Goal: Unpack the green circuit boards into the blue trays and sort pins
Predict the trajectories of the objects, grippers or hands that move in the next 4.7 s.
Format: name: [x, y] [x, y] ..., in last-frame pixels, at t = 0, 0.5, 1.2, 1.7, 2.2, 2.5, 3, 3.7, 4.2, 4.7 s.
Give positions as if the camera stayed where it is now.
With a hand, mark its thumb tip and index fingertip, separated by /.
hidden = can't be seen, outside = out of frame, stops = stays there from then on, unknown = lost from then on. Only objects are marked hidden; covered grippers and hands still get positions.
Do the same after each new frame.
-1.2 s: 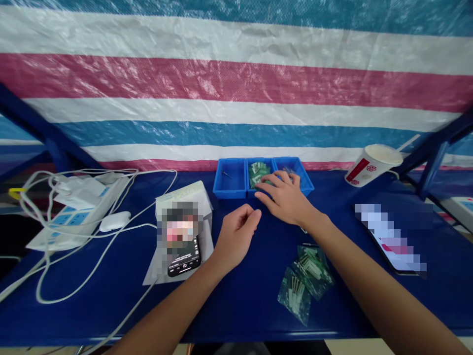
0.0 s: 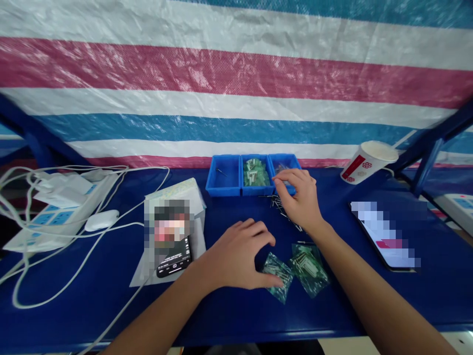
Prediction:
green plastic parts bag: [277, 276] [266, 229] [247, 211] [249, 214] [248, 215] [250, 217] [250, 220] [251, 213] [250, 208] [253, 172]
left hand: [280, 281]/[273, 250] [263, 229]/[260, 226] [248, 203]/[249, 222] [251, 204]/[247, 226] [244, 202]/[242, 232] [245, 205]/[242, 231] [245, 207]/[243, 235] [249, 206]/[242, 230] [244, 198]/[234, 222] [224, 193]/[229, 219]
right hand: [278, 180]/[274, 185] [267, 186]/[266, 193] [246, 203]/[245, 229] [250, 202]/[246, 233] [249, 204]/[244, 233] [249, 206]/[250, 229] [249, 208]/[252, 229] [255, 201]/[262, 217] [257, 195]/[258, 203] [262, 164]/[260, 164]

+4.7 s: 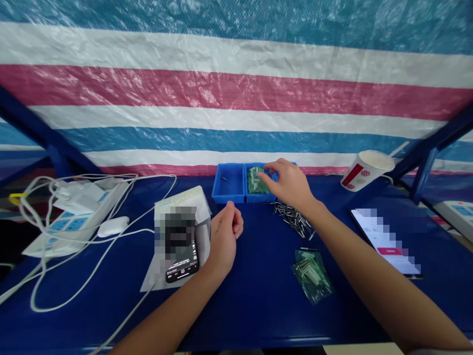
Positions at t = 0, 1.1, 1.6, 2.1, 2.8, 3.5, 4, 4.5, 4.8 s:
green plastic parts bag: [313, 279] [313, 279] [313, 279] [313, 279] [308, 273] [269, 218] [262, 221] [260, 226] [261, 227]
left hand: [232, 200]/[236, 225] [239, 204]/[243, 226] [237, 204]/[242, 226] [241, 205]/[243, 227] [247, 210]/[245, 230] [256, 214]/[258, 226] [257, 215]/[254, 234] [257, 215]/[255, 237] [258, 216]/[257, 240]
right hand: [265, 173]/[264, 173] [264, 185]/[260, 184] [249, 181]/[257, 178] [261, 208]/[265, 205] [310, 275]/[295, 261] [264, 214]/[271, 209] [264, 210]/[270, 231] [262, 216]/[266, 239] [262, 219]/[266, 238]

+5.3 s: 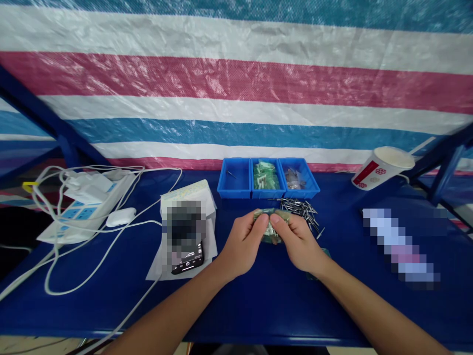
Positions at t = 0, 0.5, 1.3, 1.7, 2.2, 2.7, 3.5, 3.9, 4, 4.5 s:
green plastic parts bag: [270, 225] [270, 226] [271, 219] [268, 217] [268, 217] [268, 214] [270, 230] [282, 199] [286, 193] [264, 172]
left hand: [267, 214]/[265, 236] [268, 215]/[260, 235] [263, 210]/[255, 233] [260, 208]/[254, 231] [260, 207]/[253, 231] [259, 207]/[253, 230] [271, 217]/[255, 239] [259, 206]/[250, 231] stops
right hand: [270, 218]/[274, 237] [271, 218]/[272, 236] [279, 207]/[276, 231] [279, 205]/[281, 226] [279, 208]/[284, 230] [285, 199]/[280, 224] [270, 219]/[267, 219] [291, 197]/[287, 195] [295, 192]/[291, 189] [278, 174]/[265, 165]

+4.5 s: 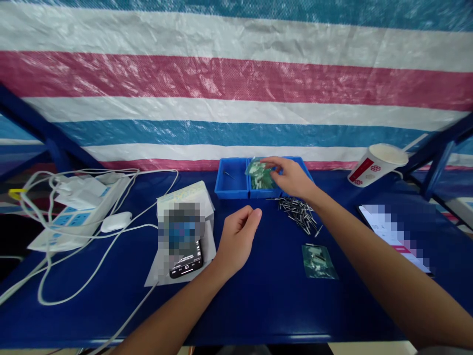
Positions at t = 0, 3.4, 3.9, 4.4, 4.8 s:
green plastic parts bag: [319, 261] [316, 268] [305, 270] [286, 324] [259, 201]
right hand: [275, 173]/[262, 165] [311, 280]/[306, 262] [293, 296]/[295, 275] [299, 320]/[295, 314] [271, 191]/[266, 206]

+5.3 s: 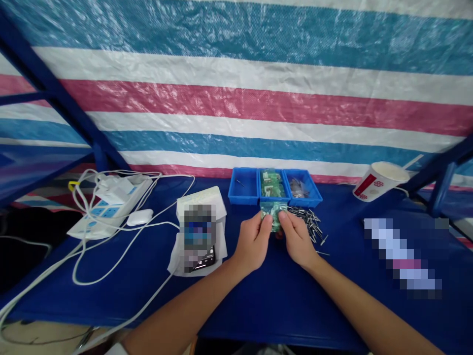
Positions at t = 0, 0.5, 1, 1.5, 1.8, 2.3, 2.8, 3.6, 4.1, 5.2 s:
green plastic parts bag: [273, 216] [273, 217] [270, 214] [288, 171] [271, 180] [272, 181] [269, 184] [270, 183] stops
single metal pin: [323, 253] [323, 253] [323, 253] [323, 253] [323, 253] [323, 253] [323, 253] [323, 253] [317, 252] [273, 210]
left hand: [269, 214]/[268, 234] [272, 216]/[269, 236] [272, 212]/[267, 232] [256, 206]/[269, 228] [256, 207]/[269, 229] [264, 212]/[274, 234] [267, 216]/[276, 238] [275, 222]/[280, 242] [282, 225]/[282, 245] [269, 215]/[270, 221]
right hand: [279, 213]/[278, 233] [277, 215]/[276, 236] [277, 211]/[277, 223] [292, 168]/[292, 172] [275, 181]/[276, 179] [281, 172]/[279, 169] [277, 182]/[275, 182] [273, 179]/[277, 168] [327, 260]/[313, 255] [275, 211]/[278, 208]

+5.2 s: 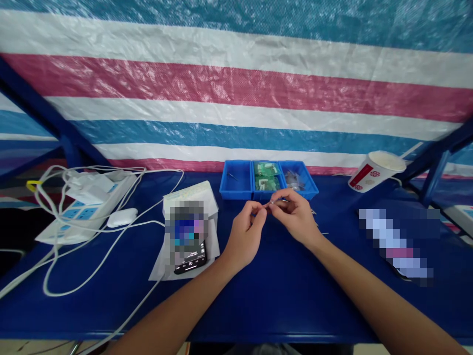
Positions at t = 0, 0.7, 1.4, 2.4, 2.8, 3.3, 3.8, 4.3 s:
single metal pin: [268, 205] [260, 206] [264, 208] [272, 204] [272, 205] [275, 207] [239, 179] [239, 179]
left hand: [264, 210]/[264, 217] [255, 205]/[257, 218] [259, 211]/[261, 215] [246, 208]/[236, 194] [235, 199]/[231, 191] [256, 221]/[263, 224] [270, 229]/[275, 235] [269, 226]/[273, 221]
right hand: [269, 205]/[273, 202] [261, 212]/[259, 208] [264, 211]/[263, 208] [274, 200]/[273, 194] [273, 199]/[272, 195] [275, 191]/[282, 209] [291, 190]/[290, 196] [289, 222]/[298, 203]

